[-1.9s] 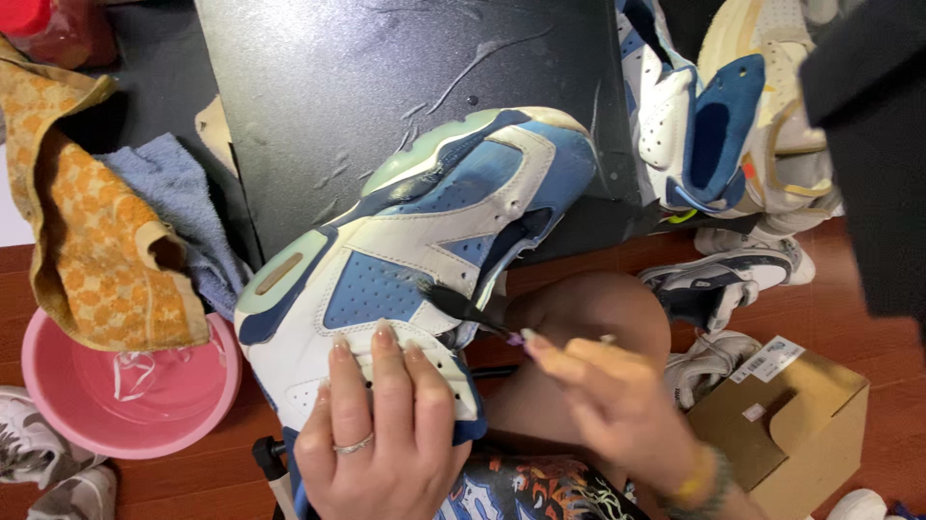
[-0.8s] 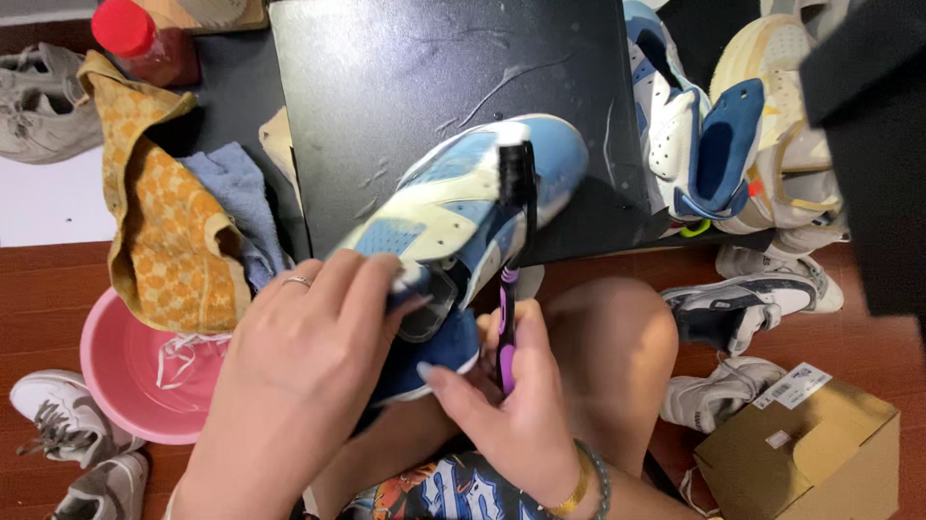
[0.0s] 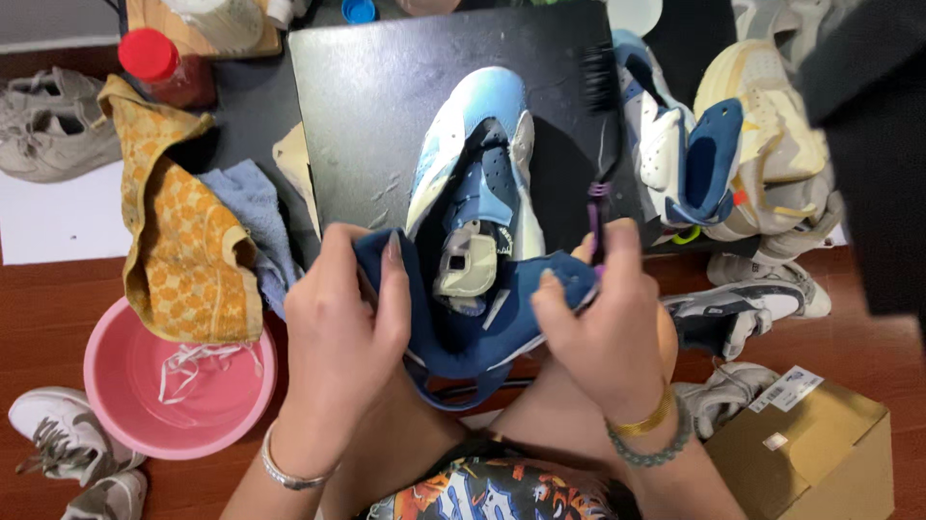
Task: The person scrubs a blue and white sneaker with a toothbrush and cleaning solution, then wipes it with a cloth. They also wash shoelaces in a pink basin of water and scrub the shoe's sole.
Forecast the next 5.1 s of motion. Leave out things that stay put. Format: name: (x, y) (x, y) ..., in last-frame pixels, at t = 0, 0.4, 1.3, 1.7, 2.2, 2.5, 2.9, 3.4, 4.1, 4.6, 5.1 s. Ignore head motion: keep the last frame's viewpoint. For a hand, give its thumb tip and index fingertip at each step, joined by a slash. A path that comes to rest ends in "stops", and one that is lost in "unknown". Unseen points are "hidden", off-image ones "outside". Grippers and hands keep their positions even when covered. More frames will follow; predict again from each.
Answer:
blue and white high-top sneaker: (470, 238) (478, 228) (495, 228) (485, 239) (491, 238) (489, 242) (484, 245) (478, 247) (489, 253) (495, 260) (486, 248)
purple and black toothbrush: (598, 188) (612, 190) (585, 171) (597, 255) (601, 270) (607, 271) (615, 254) (634, 252) (599, 335) (585, 327) (579, 317)
left hand: (395, 246)/(376, 251) (453, 297)/(461, 267) (494, 236)/(506, 216) (514, 388)/(531, 364) (490, 375)/(498, 301) (487, 383)/(476, 322) (488, 357)/(495, 323) (502, 343)/(492, 256) (478, 357)/(496, 332) (477, 311)/(489, 300) (461, 319)/(468, 303)
right hand: (549, 269)/(584, 245) (549, 273)/(584, 258) (547, 268)/(580, 240) (535, 312)/(574, 297) (538, 322)/(578, 308) (538, 324)/(578, 312) (543, 313)/(580, 300) (552, 307)/(584, 304) (513, 358)/(543, 357) stops

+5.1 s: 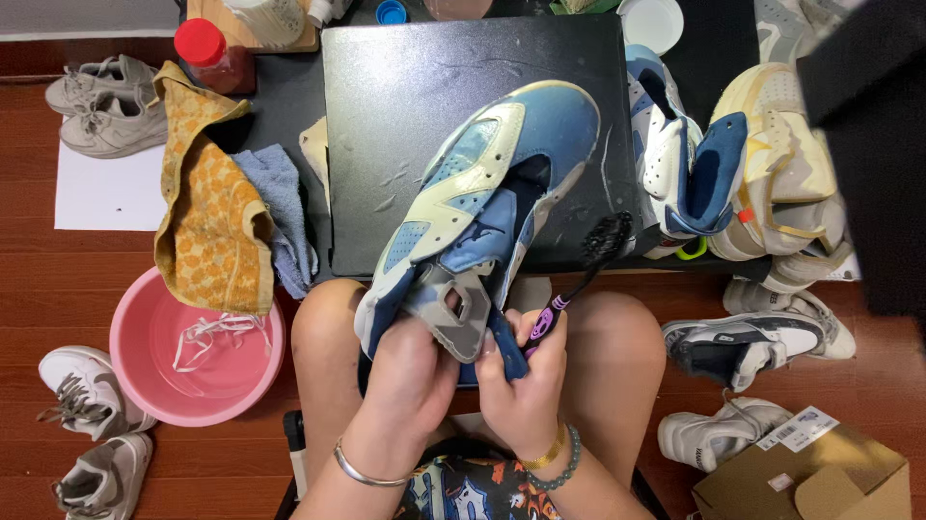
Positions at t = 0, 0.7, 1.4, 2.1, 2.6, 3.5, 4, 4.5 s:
blue and white high-top sneaker: (475, 231) (476, 236) (465, 238) (463, 235) (459, 260) (456, 248) (466, 263) (451, 271)
purple and black toothbrush: (558, 302) (551, 302) (554, 284) (561, 287) (607, 310) (609, 329) (626, 342) (576, 313)
left hand: (447, 299)/(455, 285) (453, 287)/(471, 282) (451, 287)/(463, 283) (454, 372)/(460, 361) (428, 410)/(374, 417) (434, 364)/(416, 332) (435, 389)/(439, 355) (471, 381)/(462, 377)
right hand: (489, 339)/(517, 339) (484, 347)/(512, 335) (476, 355)/(519, 332) (484, 350)/(520, 333) (515, 358)/(548, 346) (526, 370)/(543, 348) (537, 377)/(563, 347) (605, 344)/(603, 326)

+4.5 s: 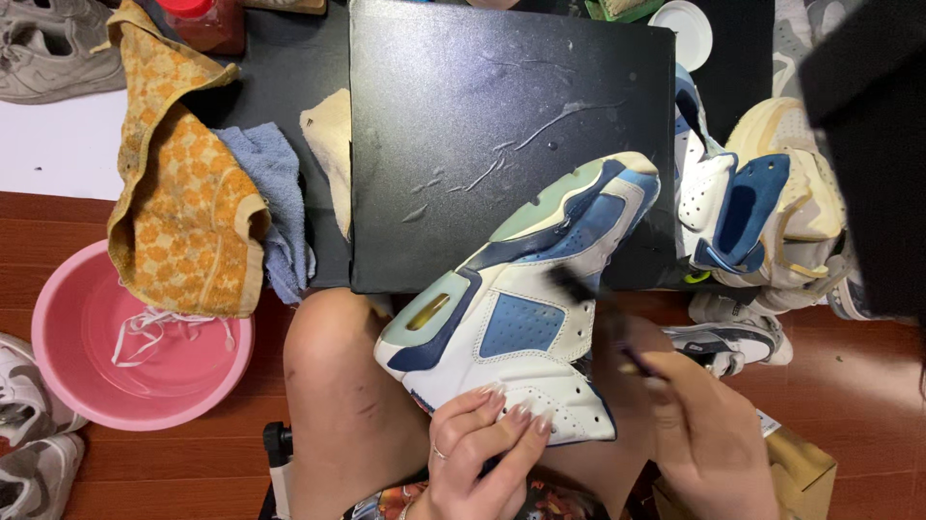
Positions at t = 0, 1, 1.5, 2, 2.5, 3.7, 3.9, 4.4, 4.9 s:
blue and white high-top sneaker: (518, 303) (517, 289) (509, 297) (518, 311) (524, 301) (547, 235) (547, 240) (547, 241) (545, 249)
purple and black toothbrush: (625, 347) (593, 294) outside outside outside outside outside outside outside
left hand: (539, 425)/(541, 426) (538, 434)/(546, 424) (534, 419)/(534, 429) (526, 394)/(523, 406) (524, 389)/(523, 397) (522, 352)/(539, 326) (517, 360)/(533, 330) (517, 360)/(533, 330) (510, 368)/(528, 331)
right hand: (659, 383)/(653, 361) (657, 350)/(604, 299) (706, 55)/(713, 20) outside outside outside/(626, 20) outside/(628, 27) outside/(627, 31) outside

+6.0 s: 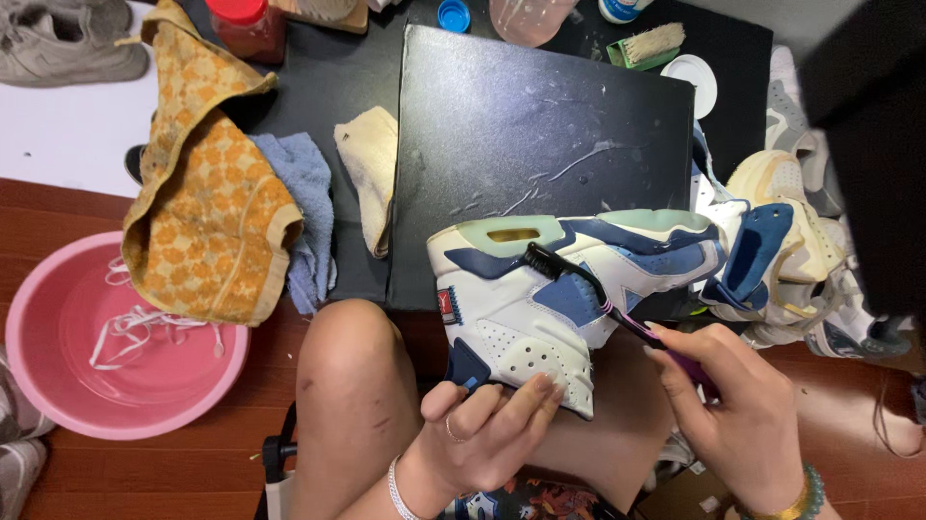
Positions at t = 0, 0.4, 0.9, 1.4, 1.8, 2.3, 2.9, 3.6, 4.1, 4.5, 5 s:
blue and white high-top sneaker: (564, 296) (554, 292) (559, 293) (557, 293) (560, 297) (559, 293) (563, 307) (560, 281) (559, 284) (564, 280) (574, 274)
purple and black toothbrush: (611, 309) (616, 307) (657, 300) (608, 324) (615, 312) (565, 350) (622, 350) (540, 327) (615, 328) (625, 350) (605, 369)
left hand: (546, 399)/(552, 394) (537, 403)/(548, 389) (541, 396)/(547, 387) (542, 392)/(547, 390) (537, 401)/(547, 390) (537, 411)/(554, 400) (549, 418)/(560, 416) (552, 396)/(564, 389) (543, 400)/(552, 380) (543, 387)/(556, 370) (539, 407)/(558, 372)
right hand: (655, 356)/(657, 326) (650, 355)/(657, 331) (697, 362)/(693, 308) (655, 386)/(632, 322) (658, 371)/(641, 306) (639, 388)/(591, 340) (694, 393)/(652, 345) (628, 355)/(564, 308) (704, 369)/(640, 307) (686, 400)/(658, 343) (663, 413)/(639, 357)

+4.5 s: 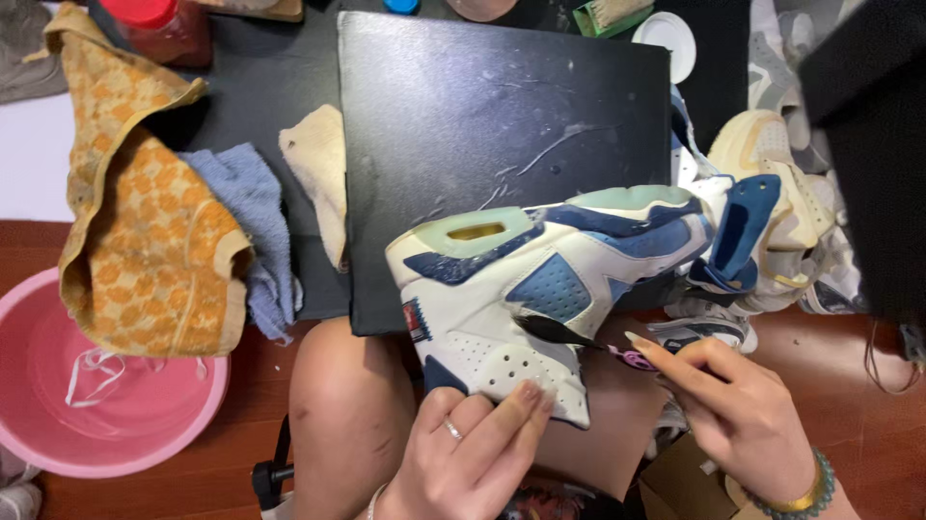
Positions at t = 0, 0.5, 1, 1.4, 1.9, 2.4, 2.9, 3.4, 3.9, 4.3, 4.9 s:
blue and white high-top sneaker: (538, 292) (551, 281) (543, 275) (576, 267) (623, 212) (613, 242) (730, 286) (824, 294) (813, 279) (758, 259) (726, 237)
purple and black toothbrush: (613, 350) (593, 371) (598, 384) (636, 318) (669, 265) (793, 313) (762, 343) (696, 352) (718, 329) (646, 355) (734, 358)
left hand: (524, 411)/(535, 395) (522, 429)/(538, 394) (512, 405)/(521, 394) (514, 424)/(550, 394) (471, 306)/(542, 270) (447, 258)/(463, 256) (667, 252)/(704, 251) (827, 215)/(905, 190) (788, 234)/(788, 224) (720, 211)/(709, 212) (672, 196)/(659, 202)
right hand: (679, 397)/(647, 342) (656, 413)/(627, 359) (632, 413)/(627, 377) (659, 364)/(666, 325) (683, 318)/(694, 280) (783, 387)/(782, 335) (745, 409)/(759, 362) (717, 395)/(699, 380) (745, 372)/(736, 363) (680, 384)/(691, 373) (756, 393)/(766, 377)

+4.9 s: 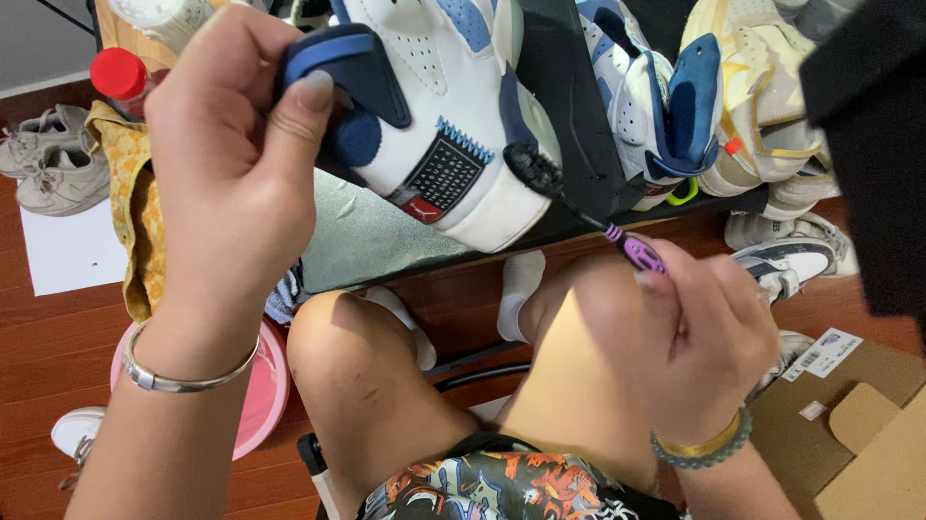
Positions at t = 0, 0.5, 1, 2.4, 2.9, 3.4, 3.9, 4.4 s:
blue and white high-top sneaker: (434, 94) (451, 91) (431, 121) (465, 174) (430, 181) (421, 172) (405, 170) (413, 172)
purple and black toothbrush: (613, 233) (505, 299) (545, 320) (485, 289) (454, 272) (464, 242) (456, 330) (498, 308)
left hand: (327, 69)/(316, 78) (334, 125)/(319, 140) (355, 207)/(349, 207) (396, 286)/(413, 233) (315, 249)/(340, 207) (303, 236)/(329, 198) (292, 227)/(315, 195) (296, 232)/(321, 201)
right hand: (644, 264)/(654, 244) (531, 304)/(518, 347) (572, 325)/(546, 368) (485, 322)/(493, 326) (465, 310)/(481, 311) (476, 284)/(491, 287) (466, 349)/(483, 351) (514, 318)/(528, 321)

